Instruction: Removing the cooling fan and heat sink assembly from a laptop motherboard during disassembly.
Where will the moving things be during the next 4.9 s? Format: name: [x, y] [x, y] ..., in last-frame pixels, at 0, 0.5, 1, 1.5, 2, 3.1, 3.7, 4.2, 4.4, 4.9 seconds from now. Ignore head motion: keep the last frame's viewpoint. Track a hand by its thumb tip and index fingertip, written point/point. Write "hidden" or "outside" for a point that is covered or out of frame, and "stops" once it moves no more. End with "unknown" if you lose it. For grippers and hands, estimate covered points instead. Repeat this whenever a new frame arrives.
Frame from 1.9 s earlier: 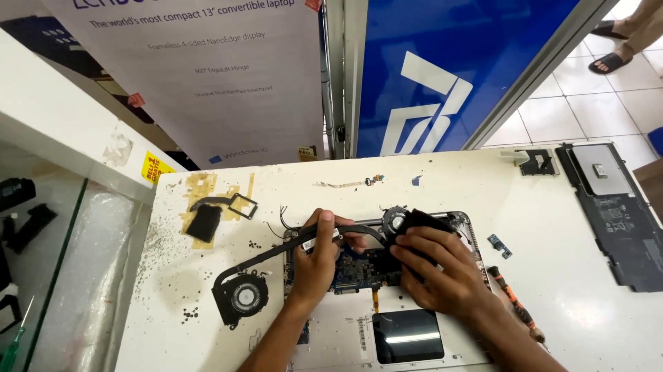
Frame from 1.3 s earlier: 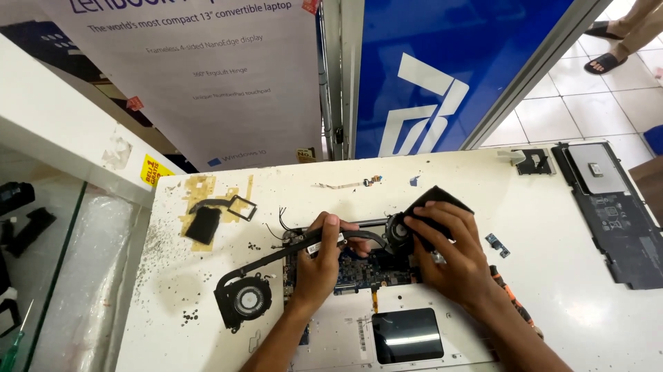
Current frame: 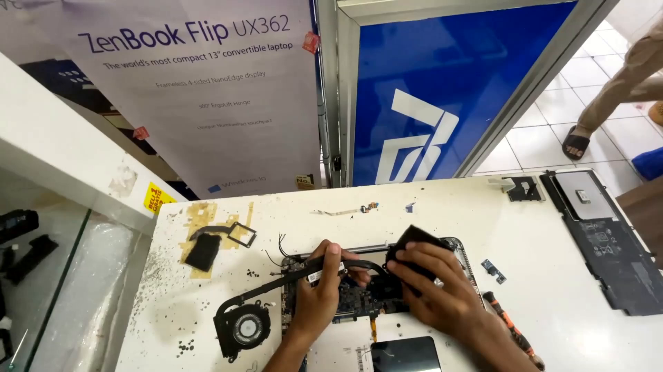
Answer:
black sponge pad: [417, 251] [418, 252] [416, 249] [430, 236] [436, 236] [425, 243] [445, 233] [437, 235] [418, 249] [450, 229]
right hand: [401, 280]/[392, 266] [399, 284]/[391, 271] [398, 281]/[392, 266] [408, 267]/[406, 252] [416, 260]/[408, 255] [404, 273]/[403, 260] [425, 253]/[420, 242] [415, 260]/[415, 248] [396, 280]/[391, 266] [429, 247]/[422, 237]

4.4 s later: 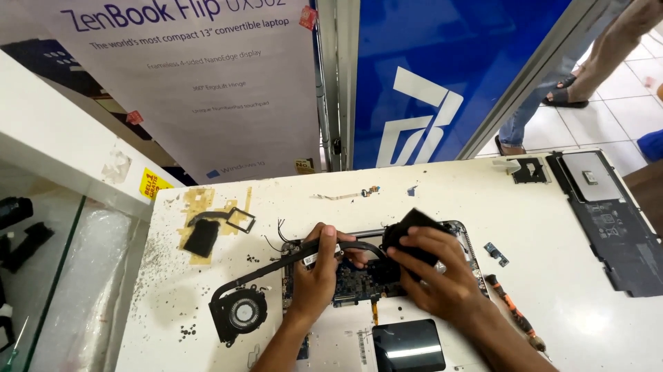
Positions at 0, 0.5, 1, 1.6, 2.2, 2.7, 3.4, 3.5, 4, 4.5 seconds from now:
black sponge pad: [421, 234] [455, 213] [430, 229] [458, 212] [418, 236] [432, 223] [413, 238] [418, 232] [427, 227] [435, 219]
right hand: [398, 265]/[393, 251] [432, 231]/[426, 221] [411, 259]/[403, 249] [438, 229]/[428, 224] [410, 267]/[390, 258] [405, 257]/[403, 240] [402, 271]/[386, 263] [397, 268]/[390, 251] [405, 257]/[396, 243] [415, 243]/[405, 233]

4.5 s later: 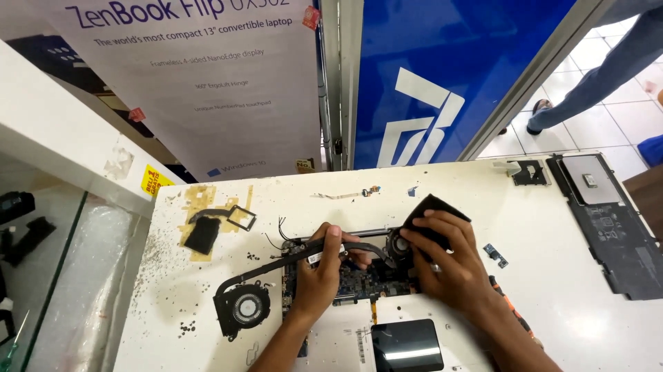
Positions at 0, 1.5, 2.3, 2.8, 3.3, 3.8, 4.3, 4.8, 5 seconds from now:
black sponge pad: [435, 218] [417, 240] [430, 228] [422, 234] [424, 232] [423, 229] [432, 220] [428, 224] [432, 219]
left hand: [338, 229]/[359, 245] [326, 227]/[350, 241] [330, 228]/[353, 239] [327, 228]/[350, 238] [328, 229]/[351, 238] [322, 227]/[346, 237] [329, 229]/[353, 241] [328, 228]/[351, 237] [334, 230]/[355, 242]
right hand: [414, 242]/[405, 232] [397, 273]/[389, 266] [405, 262]/[404, 255] [402, 266]/[398, 262] [404, 263]/[400, 258] [404, 259]/[397, 255] [412, 243]/[405, 236] [412, 250]/[403, 239] [417, 241]/[406, 233]

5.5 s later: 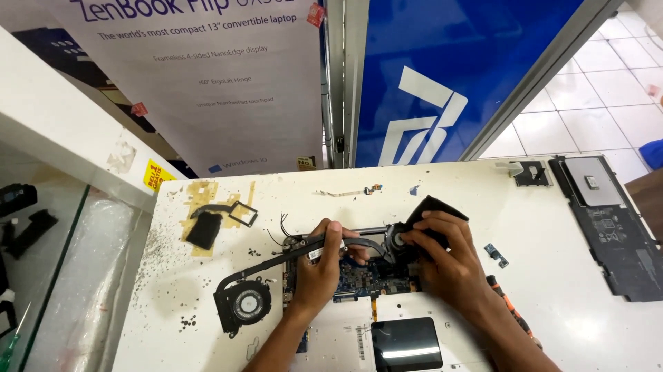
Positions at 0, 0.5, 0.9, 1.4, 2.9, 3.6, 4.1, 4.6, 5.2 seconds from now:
black sponge pad: [435, 218] [433, 220] [429, 223] [430, 221] [426, 226] [430, 223] [423, 227] [424, 228] [439, 220]
right hand: [424, 239]/[408, 235] [421, 243]/[407, 239] [409, 246]/[403, 241] [412, 243]/[404, 239] [407, 253]/[398, 245] [411, 248]/[401, 243] [398, 260]/[397, 249] [399, 259]/[397, 250] [414, 244]/[412, 235]

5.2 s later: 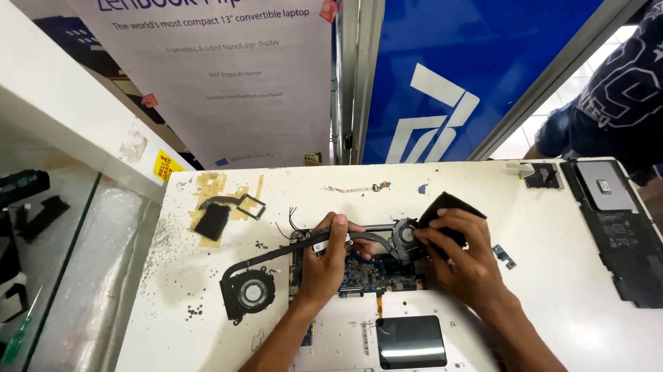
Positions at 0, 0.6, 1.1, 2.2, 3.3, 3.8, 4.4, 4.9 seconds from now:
dual-fan heat sink assembly: [312, 241] [313, 241] [305, 241] [311, 239] [329, 244] [376, 283] [409, 279] [408, 259]
black sponge pad: [450, 218] [433, 226] [465, 212] [453, 230] [444, 224] [402, 261] [437, 245] [437, 241]
left hand: [345, 220]/[364, 233] [344, 220]/[365, 234] [331, 214]/[358, 231] [343, 218]/[362, 232] [371, 238]/[381, 268] [404, 312]/[400, 322] [369, 254]/[391, 285] [398, 265]/[405, 254]
right hand: [423, 241]/[422, 232] [415, 254]/[407, 245] [446, 229]/[436, 220] [431, 253]/[426, 247] [432, 238]/[428, 228] [406, 263]/[398, 249] [439, 236]/[432, 233] [444, 235]/[439, 233]

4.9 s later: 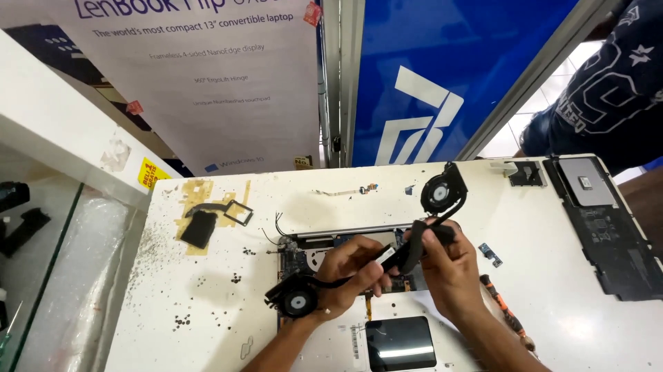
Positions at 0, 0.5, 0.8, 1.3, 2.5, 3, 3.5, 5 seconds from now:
dual-fan heat sink assembly: [392, 261] [373, 259] [375, 259] [367, 252] [362, 261] [361, 265] [347, 298] [311, 258]
black sponge pad: [420, 243] [403, 253] [411, 250] [426, 232] [432, 234] [472, 205] [448, 240] [411, 257]
left hand: [380, 268]/[388, 257] [366, 248]/[379, 272] [367, 250]/[378, 273] [358, 247]/[368, 270] [353, 253]/[359, 281] [353, 255]/[354, 282] [343, 278]/[335, 308] [368, 257]/[370, 250]
right hand: [426, 236]/[422, 234] [397, 245]/[401, 249] [403, 244]/[408, 245] [437, 239]/[415, 229] [402, 251]/[403, 248] [467, 205]/[455, 201] [448, 239]/[425, 240] [391, 290]/[393, 254]

